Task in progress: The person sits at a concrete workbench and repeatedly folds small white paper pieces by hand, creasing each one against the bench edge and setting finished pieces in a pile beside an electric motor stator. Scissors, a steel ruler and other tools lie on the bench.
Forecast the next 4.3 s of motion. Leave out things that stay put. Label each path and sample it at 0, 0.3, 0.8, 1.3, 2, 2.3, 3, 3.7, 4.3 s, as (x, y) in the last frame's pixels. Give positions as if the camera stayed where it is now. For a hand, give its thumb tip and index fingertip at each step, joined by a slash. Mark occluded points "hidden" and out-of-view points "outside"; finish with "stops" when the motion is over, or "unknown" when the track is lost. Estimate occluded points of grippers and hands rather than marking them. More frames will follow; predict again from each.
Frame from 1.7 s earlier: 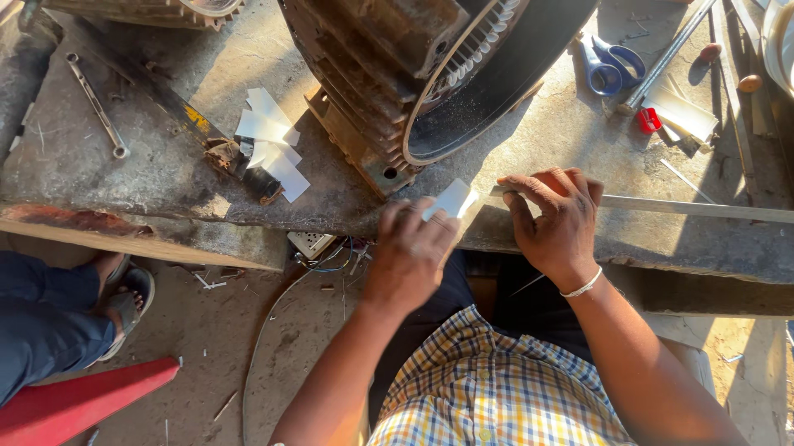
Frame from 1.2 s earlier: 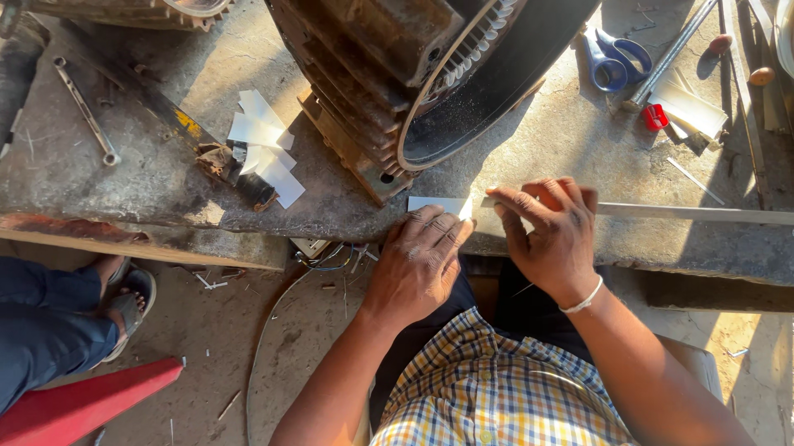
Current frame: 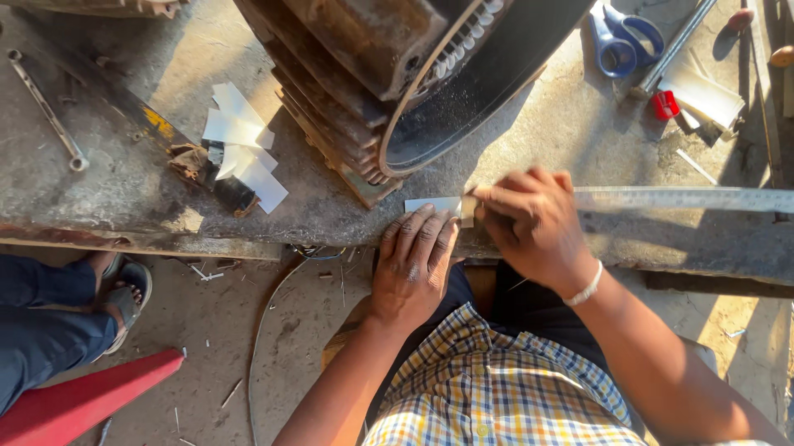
small white paper piece: (438, 208) (427, 219) (484, 290) (475, 270) (476, 127) (461, 97) hidden hidden (435, 82)
left hand: (453, 249)/(454, 219) (447, 254)/(447, 235) (474, 290)/(476, 286) (464, 289)/(462, 254) (452, 262)/(444, 237) (455, 256)/(449, 228) (454, 254)/(449, 225) (453, 251)/(449, 224) (449, 246)/(453, 228)
right hand: (481, 213)/(470, 196) (487, 230)/(472, 213) (501, 285)/(491, 272) (467, 313)/(467, 271) (447, 136)/(471, 108) (441, 92)/(453, 82) (436, 92)/(446, 74) (430, 94)/(445, 99) (447, 92)/(459, 74)

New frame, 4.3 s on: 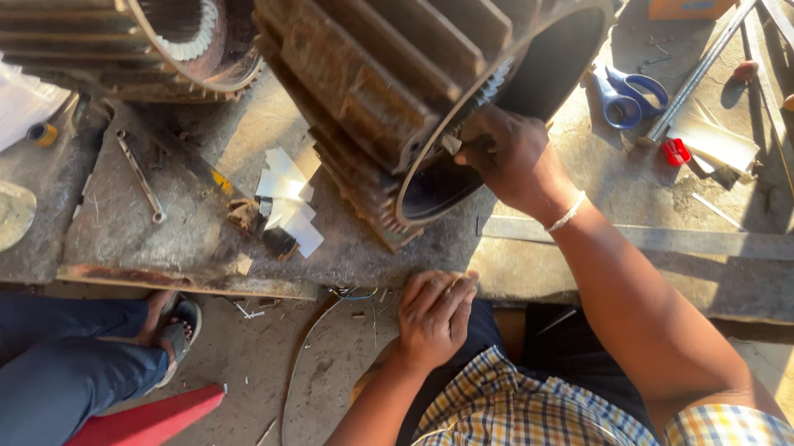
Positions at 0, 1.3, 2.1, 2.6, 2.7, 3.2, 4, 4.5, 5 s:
small white paper piece: hidden hidden (710, 139) (561, 311) (533, 356) (531, 371) (531, 379) (532, 372) (520, 358)
left hand: (471, 289)/(473, 272) (469, 291)/(470, 279) (474, 290)/(480, 276) (507, 341)/(503, 305) (514, 344)/(511, 310) (523, 349)/(525, 332) (528, 359)/(527, 346) (527, 354)/(525, 343) (518, 346)/(519, 339)
right hand: (463, 152)/(472, 137) (468, 145)/(476, 133) (696, 135)/(713, 103) (589, 313)/(579, 284) (545, 345)/(534, 315) (541, 350)/(537, 343) (540, 359)/(539, 343) (542, 350)/(541, 340) (537, 348)/(531, 342)

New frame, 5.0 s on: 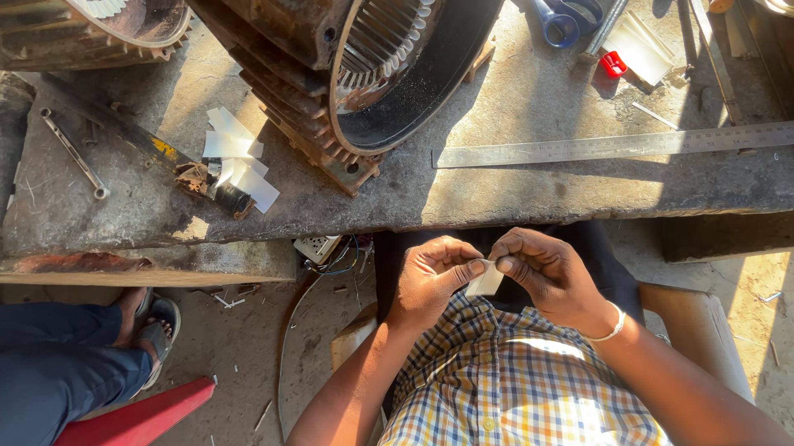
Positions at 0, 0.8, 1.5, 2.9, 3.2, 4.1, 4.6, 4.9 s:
small white paper piece: (485, 279) (484, 283) (503, 276) (518, 248) (515, 271) (502, 294) (498, 296) (499, 284)
left hand: (481, 268)/(483, 261) (486, 268)/(487, 263) (492, 282)/(489, 274) (488, 259)/(483, 253) (494, 267)/(497, 241) (492, 273)/(488, 261) (492, 271)/(489, 262) (495, 267)/(492, 257)
right hand: (500, 267)/(494, 264) (508, 267)/(502, 276) (513, 270)/(512, 269) (531, 250)/(527, 228) (534, 248)/(531, 226) (509, 273)/(502, 259) (506, 270)/(502, 265) (510, 263)/(508, 256)

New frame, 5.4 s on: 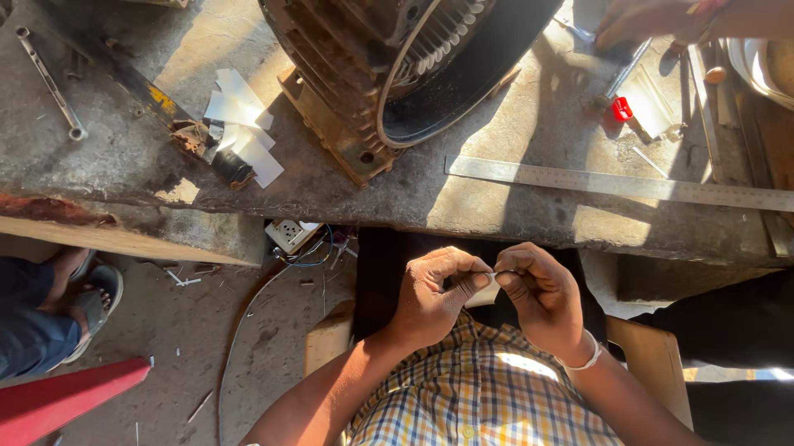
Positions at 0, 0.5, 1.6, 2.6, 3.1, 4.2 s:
long steel ruler: (618, 185) (618, 185) (618, 185) (631, 185) (631, 176) (612, 147)
small white paper piece: (484, 290) (482, 287) (498, 299) (423, 196) (430, 194) (430, 195)
left hand: (488, 279)/(489, 274) (486, 283)/(483, 276) (492, 306)/(493, 299) (443, 229)/(448, 216) (455, 239)/(459, 207) (442, 229)/(455, 208)
right hand: (500, 277)/(499, 272) (500, 279)/(493, 275) (511, 296)/(505, 295) (470, 181)/(476, 145) (491, 191)/(479, 171) (469, 176)/(462, 161)

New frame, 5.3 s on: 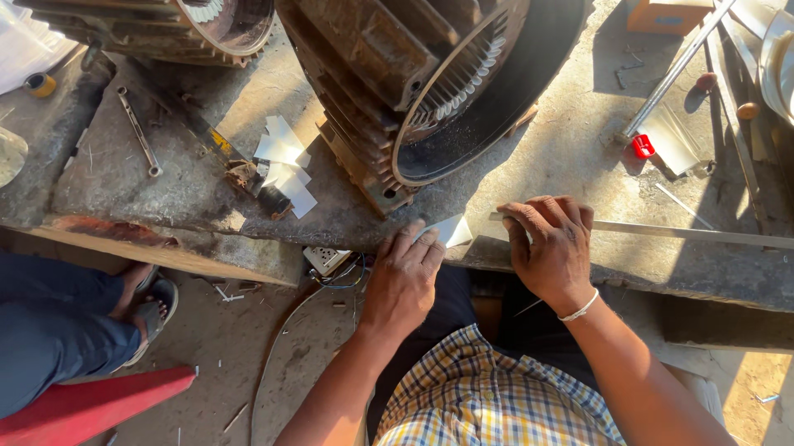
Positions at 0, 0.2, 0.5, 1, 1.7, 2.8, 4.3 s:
long steel ruler: (651, 230) (653, 231) (650, 231) (649, 229) (632, 228) (605, 197) (617, 233)
small white paper piece: (447, 233) (457, 236) (459, 237) (446, 231) (444, 228) (445, 231) (475, 292)
left hand: (432, 263)/(439, 241) (457, 277)/(469, 241) (482, 285)/(481, 235) (487, 292)/(484, 238) (454, 270)/(473, 237) (451, 271)/(471, 244) (475, 302)/(469, 285)
right hand: (511, 222)/(504, 210) (509, 222)/(502, 209) (507, 225)/(498, 207) (507, 226)/(497, 208) (495, 235)/(480, 217) (482, 211)/(473, 194) (487, 295)/(480, 290)

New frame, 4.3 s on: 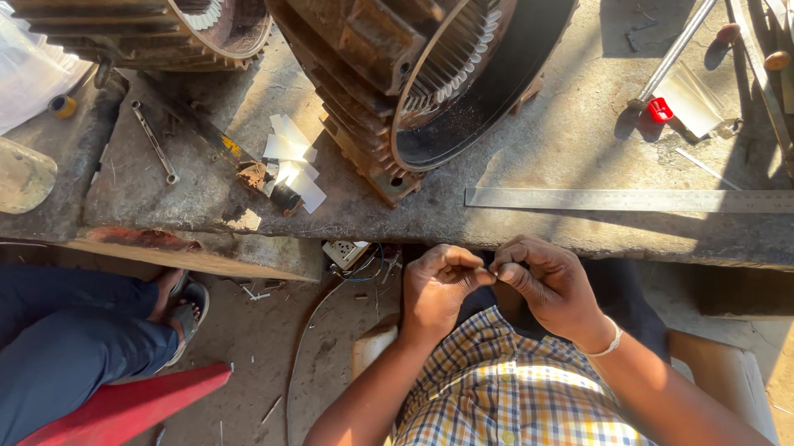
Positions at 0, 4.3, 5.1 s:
left hand: (491, 282)/(483, 265) (481, 257)/(481, 238) (480, 253)/(481, 235)
right hand: (501, 274)/(494, 269) (702, 76)/(707, 78) (702, 87)/(713, 73)

